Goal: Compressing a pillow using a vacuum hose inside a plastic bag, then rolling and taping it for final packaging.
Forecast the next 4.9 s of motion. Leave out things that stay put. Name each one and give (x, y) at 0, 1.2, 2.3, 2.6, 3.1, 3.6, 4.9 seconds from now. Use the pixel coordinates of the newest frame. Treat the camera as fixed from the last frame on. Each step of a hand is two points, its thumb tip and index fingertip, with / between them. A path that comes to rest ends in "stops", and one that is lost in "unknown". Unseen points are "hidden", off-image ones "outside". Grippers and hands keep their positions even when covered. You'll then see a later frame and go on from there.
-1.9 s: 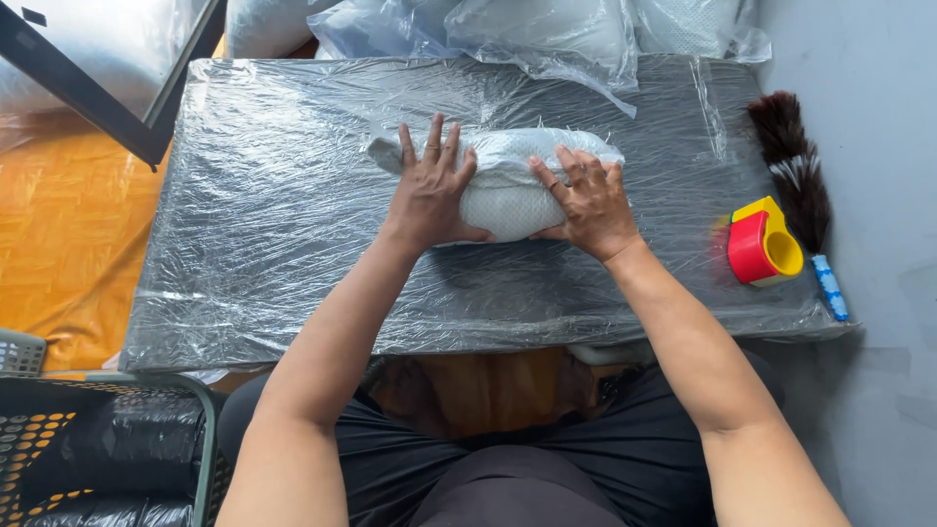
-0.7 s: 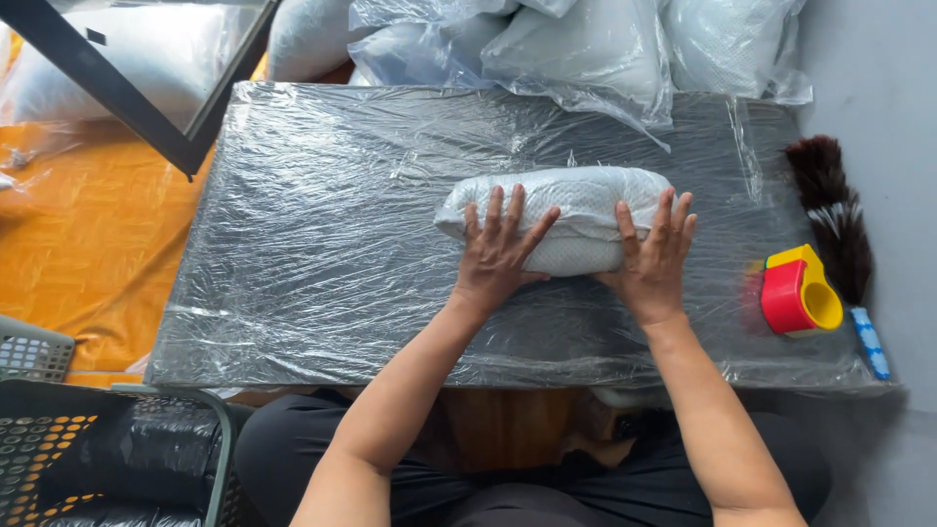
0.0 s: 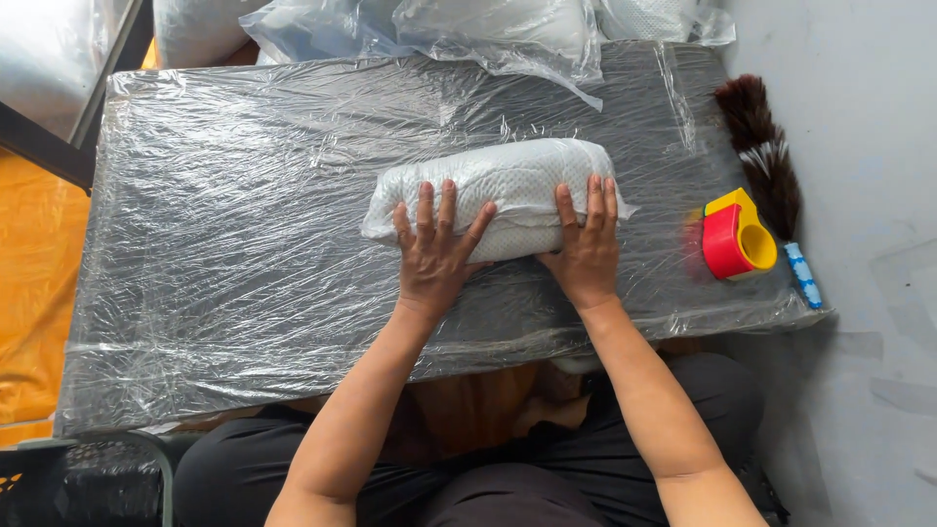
red and yellow tape dispenser: (736, 236) (736, 236) (766, 158) (691, 137) (532, 122) (498, 150) (484, 169)
left hand: (493, 256)/(493, 205) (487, 240)/(505, 207) (442, 235)/(502, 211) (440, 236)/(498, 210) (447, 236)/(494, 210) (454, 231)/(499, 208) (457, 234)/(504, 199)
right hand: (538, 237)/(559, 188) (658, 208)/(712, 172) (841, 127)/(815, 130) (764, 92)/(741, 107) (582, 57)/(566, 84) (532, 94)/(528, 107) (508, 118)/(516, 146)

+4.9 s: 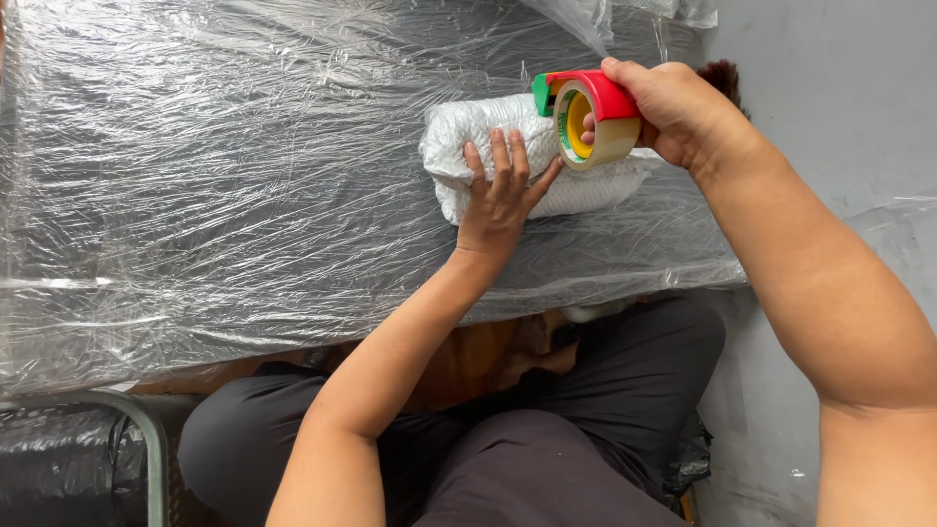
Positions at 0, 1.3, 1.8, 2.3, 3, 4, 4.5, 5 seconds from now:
rolled white pillow: (540, 157) (544, 155) (544, 142) (542, 138) (553, 165) (561, 180) (560, 183) (556, 170)
red and yellow tape dispenser: (590, 116) (593, 119) (593, 150) (600, 225) (615, 311) (581, 308) (582, 303) (612, 315)
left hand: (491, 186)/(561, 153) (499, 160)/(516, 118) (498, 140)/(516, 98) (508, 188)/(509, 93) (520, 215)/(490, 156) (523, 245)/(520, 133) (545, 243)/(522, 140) (552, 226)/(517, 118)
right hand: (611, 64)/(598, 97) (612, 96)/(592, 111) (602, 149)/(590, 162) (606, 237)/(590, 244) (615, 331)/(598, 332) (577, 315)/(563, 317) (576, 302)/(561, 311) (607, 333)/(592, 327)

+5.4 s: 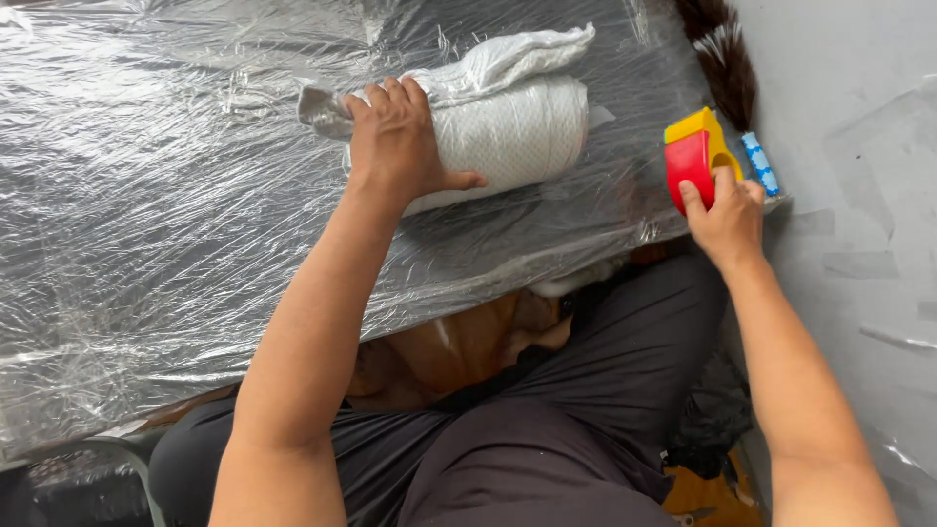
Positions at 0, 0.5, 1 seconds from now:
red and yellow tape dispenser: (700, 161) (707, 136) (725, 142)
right hand: (688, 187)/(713, 176) (696, 159)/(727, 139) (484, 194)/(465, 193)

